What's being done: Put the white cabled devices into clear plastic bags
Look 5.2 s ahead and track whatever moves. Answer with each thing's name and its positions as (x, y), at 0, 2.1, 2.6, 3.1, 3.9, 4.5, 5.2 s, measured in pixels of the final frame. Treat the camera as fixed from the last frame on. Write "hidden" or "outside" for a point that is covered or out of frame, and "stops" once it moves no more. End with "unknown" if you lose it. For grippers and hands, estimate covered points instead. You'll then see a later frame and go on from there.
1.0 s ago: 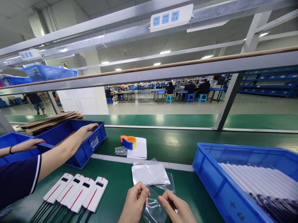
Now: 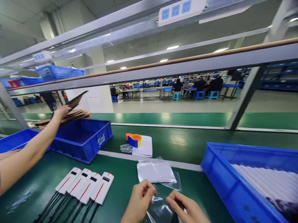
clear plastic bag: (159, 208) hidden (164, 201) (157, 216) outside outside (164, 221)

